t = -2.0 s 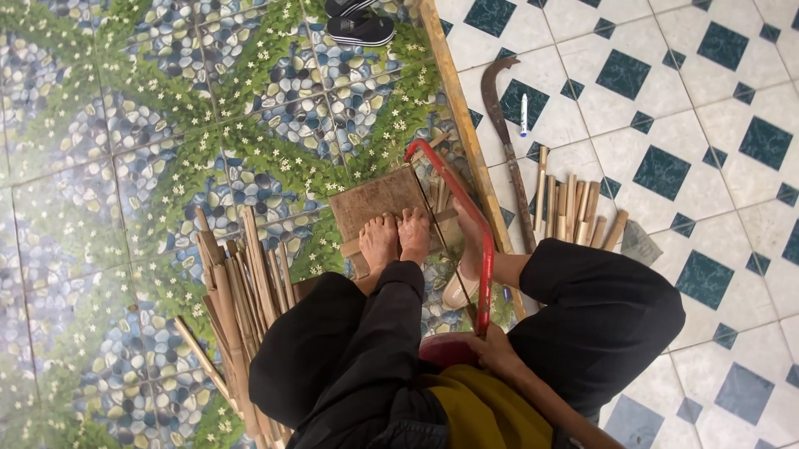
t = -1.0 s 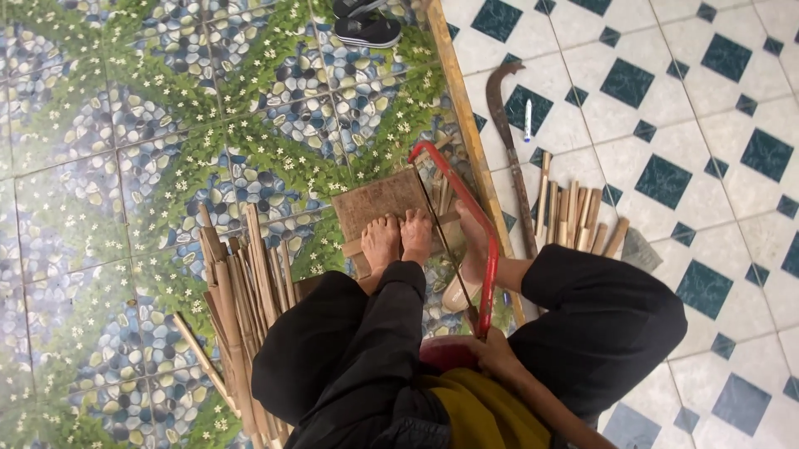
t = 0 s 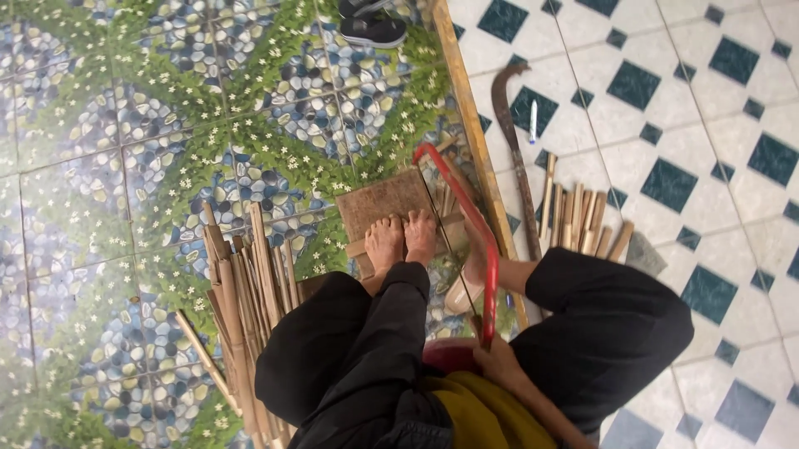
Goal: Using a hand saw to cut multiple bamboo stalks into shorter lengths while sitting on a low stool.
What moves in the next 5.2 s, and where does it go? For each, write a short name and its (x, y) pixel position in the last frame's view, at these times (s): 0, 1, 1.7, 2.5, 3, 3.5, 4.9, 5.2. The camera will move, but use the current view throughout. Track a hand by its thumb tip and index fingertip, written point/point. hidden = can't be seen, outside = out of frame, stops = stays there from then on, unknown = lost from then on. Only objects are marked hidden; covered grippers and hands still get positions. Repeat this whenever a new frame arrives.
red-framed hand saw: (481, 224) (472, 197) (479, 213) (469, 190) (479, 197) (488, 206) (475, 188) (489, 205)
right hand: (462, 338)/(466, 324) (464, 308)/(467, 301) (468, 331)/(477, 322) (461, 304)/(466, 299) (473, 316)/(473, 317) (469, 327)/(474, 332) (467, 294)/(472, 293) (474, 326)/(479, 326)

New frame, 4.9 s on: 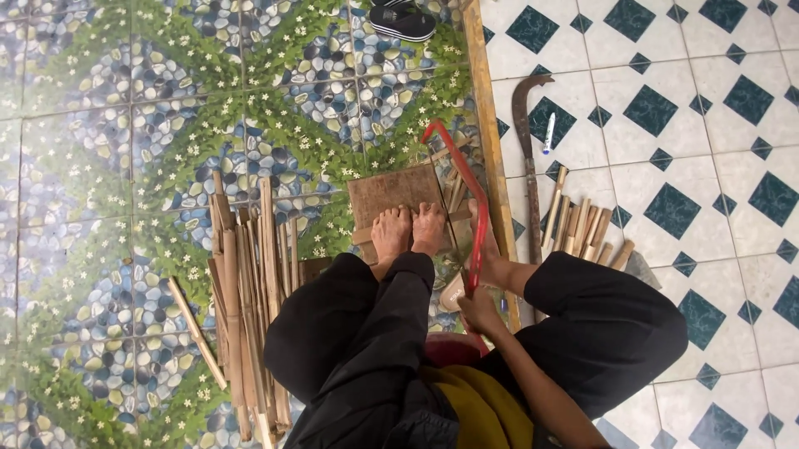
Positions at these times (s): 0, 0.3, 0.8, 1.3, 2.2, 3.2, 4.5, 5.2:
red-framed hand saw: (479, 196) (491, 215) (502, 227) (501, 216) (493, 190) (484, 184) (489, 201) (479, 211)
right hand: (458, 299)/(463, 298) (462, 331)/(467, 331) (468, 351)/(473, 351) (466, 332)/(475, 326) (461, 283)/(465, 292) (460, 284)/(463, 288) (466, 305)/(470, 304) (459, 317)/(469, 314)

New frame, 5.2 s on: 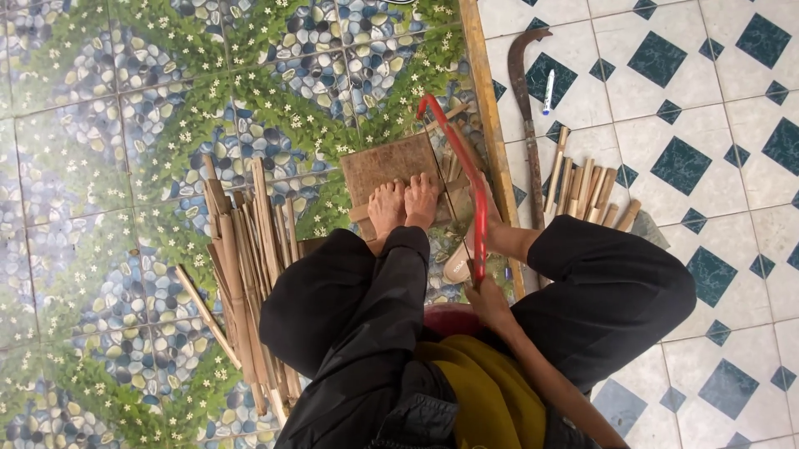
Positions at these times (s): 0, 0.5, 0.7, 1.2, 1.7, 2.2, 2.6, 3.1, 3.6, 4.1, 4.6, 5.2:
red-framed hand saw: (476, 180) (474, 175) (479, 186) (488, 187) (490, 189) (485, 178) (476, 163) (486, 168) (496, 185) (501, 195) (489, 181) (493, 174)
right hand: (460, 289)/(470, 285) (458, 281)/(468, 277) (461, 297)/(473, 293) (467, 301)/(475, 296) (460, 302)/(470, 291) (459, 283)/(468, 279) (459, 264)/(465, 260) (461, 276)/(468, 268) (466, 294)/(473, 276) (458, 305)/(471, 299) (460, 289)/(474, 283) (464, 286)/(473, 279)

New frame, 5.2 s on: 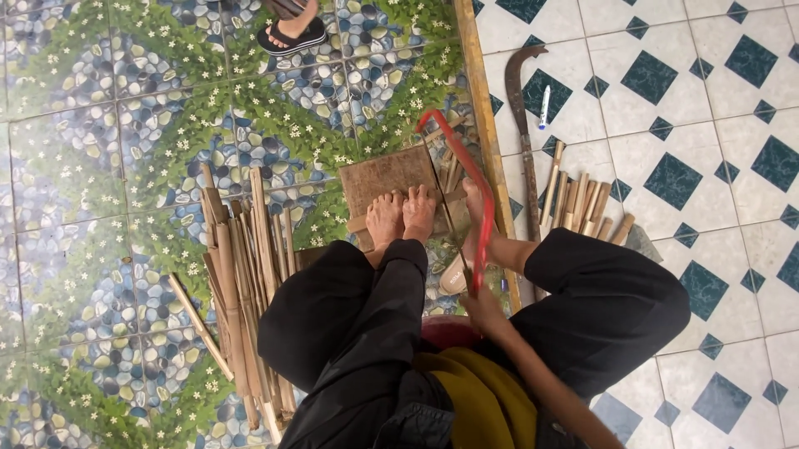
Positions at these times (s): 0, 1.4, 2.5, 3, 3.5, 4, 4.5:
red-framed hand saw: (483, 188) (493, 206) (468, 170) (485, 193) (487, 193) (482, 191) (475, 178)
right hand: (453, 298)/(463, 291) (464, 321)/(470, 326) (451, 268)/(457, 272) (454, 300)/(458, 305) (456, 306)/(464, 309) (455, 302)/(465, 297) (455, 281)/(462, 280)

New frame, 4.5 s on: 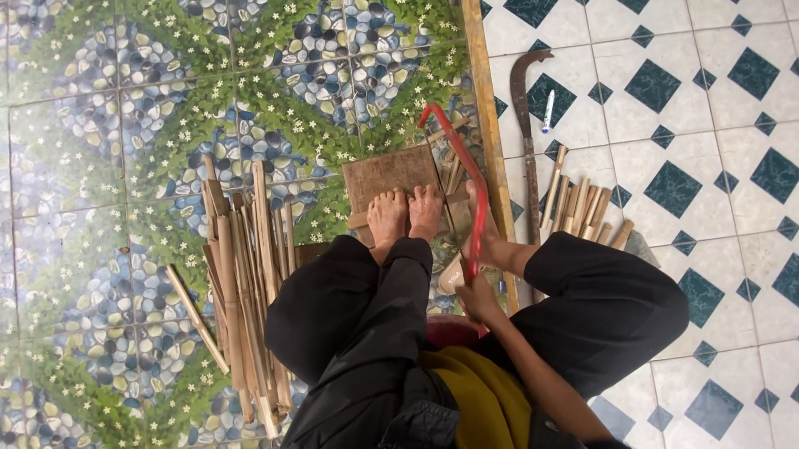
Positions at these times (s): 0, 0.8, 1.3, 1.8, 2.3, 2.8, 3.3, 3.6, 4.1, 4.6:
red-framed hand saw: (479, 183) (485, 200) (486, 186) (472, 169) (487, 170) (478, 201) (486, 206) (471, 177) stops
right hand: (455, 286)/(462, 285) (447, 312)/(464, 307) (460, 297)/(467, 285) (448, 263)/(459, 260) (457, 257)/(458, 267) (459, 306)/(470, 288) (459, 307)/(479, 298) (460, 279)/(474, 268) (455, 278)/(469, 270) (458, 285)/(469, 277)

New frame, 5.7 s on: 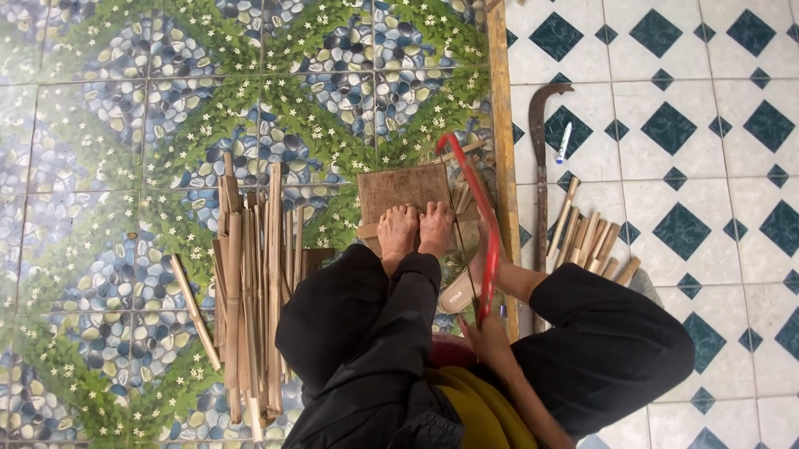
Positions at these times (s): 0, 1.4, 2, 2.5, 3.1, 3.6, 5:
red-framed hand saw: (487, 213) (481, 187) (484, 192) (486, 187) (481, 187) (493, 198) (502, 219)
right hand: (460, 319)/(479, 312) (464, 289)/(471, 287) (462, 295)/(476, 283) (468, 284)/(475, 277) (468, 287)/(481, 279) (470, 304)/(479, 291) (485, 326)/(483, 327)

